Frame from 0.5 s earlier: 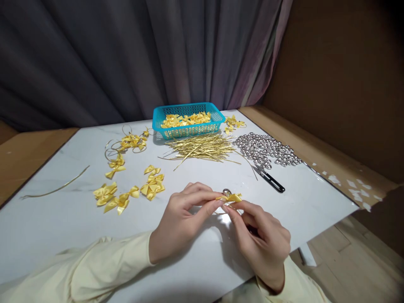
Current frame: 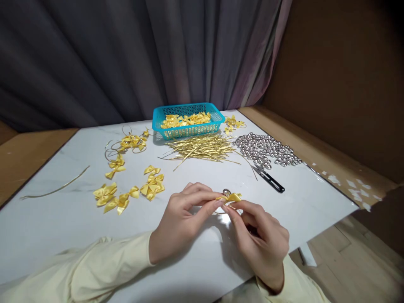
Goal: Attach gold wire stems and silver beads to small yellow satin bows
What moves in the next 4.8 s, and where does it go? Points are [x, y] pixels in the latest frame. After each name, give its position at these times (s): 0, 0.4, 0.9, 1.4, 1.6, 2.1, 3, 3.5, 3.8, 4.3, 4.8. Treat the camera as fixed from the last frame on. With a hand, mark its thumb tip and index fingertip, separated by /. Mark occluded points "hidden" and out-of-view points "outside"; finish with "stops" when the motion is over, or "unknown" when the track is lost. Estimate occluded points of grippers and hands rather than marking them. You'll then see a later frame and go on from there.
yellow satin bow with silver bead and gold wire loop: [229, 198] [221, 190] [219, 192] [210, 189] [212, 195] [213, 196] [211, 193] [210, 196] [211, 197] [211, 197] [213, 200]
left hand: [219, 203]/[227, 203] [212, 196]/[219, 193] [207, 196]/[217, 194] [205, 192]/[209, 193] [208, 197]/[213, 198] [210, 199]/[214, 201] [207, 196]/[212, 197] [206, 197]/[212, 199] [207, 198]/[213, 199] [208, 199]/[214, 200] [210, 201]/[215, 202]
right hand: [232, 211]/[234, 208] [228, 207]/[227, 208] [229, 202]/[227, 209] [231, 198]/[230, 200] [217, 210]/[215, 206] [223, 209]/[221, 214] [218, 207]/[223, 211] [228, 213]/[234, 225] [235, 207]/[235, 215] [255, 197]/[251, 198] [260, 193]/[258, 188]

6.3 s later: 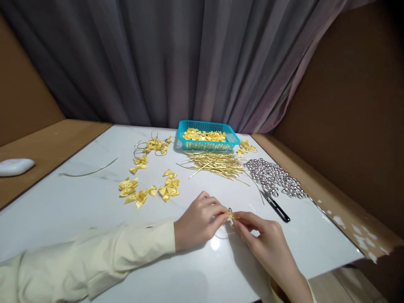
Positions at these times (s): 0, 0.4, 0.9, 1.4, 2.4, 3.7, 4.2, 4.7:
yellow satin bow with silver bead and gold wire loop: [230, 216] [229, 217] [232, 214] [231, 205] [235, 206] stops
left hand: [228, 214]/[232, 219] [229, 215]/[230, 221] [232, 215]/[232, 219] [228, 207]/[230, 210] [238, 210]/[236, 215] [234, 212]/[234, 218] [233, 211]/[233, 218] [229, 215]/[235, 215]
right hand: [238, 222]/[232, 221] [237, 219]/[233, 221] [240, 217]/[235, 219] [251, 216]/[246, 214] [237, 219]/[231, 227] [235, 220]/[229, 229] [241, 223]/[234, 223] [238, 220]/[242, 210]

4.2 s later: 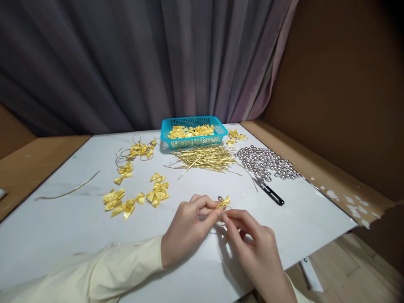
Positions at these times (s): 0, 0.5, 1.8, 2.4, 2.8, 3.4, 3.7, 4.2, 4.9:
yellow satin bow with silver bead and gold wire loop: [223, 204] [224, 205] [221, 206] [223, 208] [225, 213] [225, 209] [224, 209] [223, 208] [228, 215]
left hand: [221, 209]/[222, 216] [218, 214]/[225, 213] [217, 214]/[222, 217] [217, 215]/[223, 218] [218, 221]/[227, 225] [219, 217]/[227, 217] [220, 215]/[227, 216] [219, 214]/[226, 215] [220, 224]/[230, 226]
right hand: [229, 221]/[224, 221] [228, 217]/[232, 205] [227, 218]/[226, 220] [233, 215]/[228, 213] [236, 209]/[229, 208] [241, 217]/[237, 224] [238, 222]/[234, 233] [239, 223]/[235, 231] [238, 212]/[236, 214]

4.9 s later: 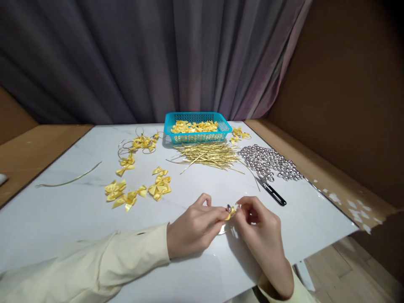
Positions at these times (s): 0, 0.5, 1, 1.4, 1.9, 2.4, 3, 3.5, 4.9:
yellow satin bow with silver bead and gold wire loop: [230, 212] [227, 204] [228, 206] [232, 208] stops
left hand: [222, 220]/[232, 223] [221, 210]/[229, 209] [223, 213]/[229, 212] [225, 216]/[231, 215] [227, 218]/[233, 212] [226, 215]/[233, 210] [219, 224]/[234, 221] [222, 222]/[233, 219] [226, 218]/[236, 215]
right hand: [240, 210]/[239, 211] [242, 218]/[238, 226] [239, 224]/[238, 233] [241, 227]/[244, 227] [245, 225]/[249, 228] [251, 225]/[253, 225] [243, 212]/[240, 220] [238, 227]/[236, 228] [239, 214]/[240, 221]

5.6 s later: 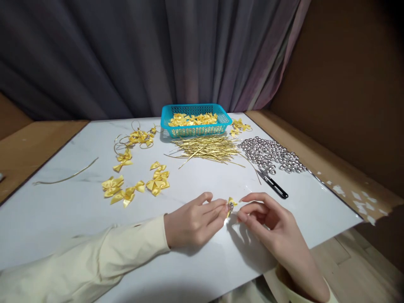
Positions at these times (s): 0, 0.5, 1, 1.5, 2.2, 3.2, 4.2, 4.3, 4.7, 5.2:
yellow satin bow with silver bead and gold wire loop: [230, 206] [230, 205] [227, 201] [226, 198] [227, 205] [227, 201] [224, 201] [224, 201] [223, 207] [221, 203]
left hand: [223, 220]/[229, 216] [223, 219]/[228, 215] [220, 217]/[226, 212] [219, 210]/[225, 208] [225, 210]/[229, 210] [223, 207]/[227, 205] [222, 201]/[225, 202] [223, 202]/[224, 203] [224, 205]/[222, 207] [223, 200]/[221, 202]
right hand: [243, 214]/[244, 206] [247, 211]/[246, 205] [252, 212]/[243, 207] [265, 212]/[264, 203] [236, 211]/[239, 204] [232, 217]/[233, 215] [243, 209]/[239, 209] [244, 209]/[242, 209] [247, 207]/[242, 202] [241, 213]/[235, 210]

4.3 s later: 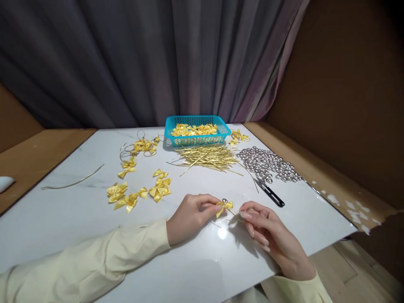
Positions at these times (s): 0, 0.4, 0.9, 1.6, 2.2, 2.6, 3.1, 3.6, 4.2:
yellow satin bow with silver bead and gold wire loop: [225, 206] [224, 212] [222, 208] [221, 210] [227, 213] [226, 212] [224, 208] [227, 213] [224, 216]
left hand: [223, 207]/[225, 208] [225, 210]/[222, 213] [224, 205]/[222, 208] [222, 205]/[222, 209] [220, 218]/[230, 216] [219, 214]/[226, 216] [217, 209]/[222, 212] [219, 215]/[226, 215] [223, 211]/[223, 219]
right hand: [243, 213]/[241, 215] [245, 212]/[241, 207] [240, 217]/[235, 215] [239, 221]/[232, 211] [229, 221]/[231, 223] [232, 220]/[231, 226] [260, 212]/[261, 219] [238, 220]/[236, 207] [238, 225]/[225, 217]

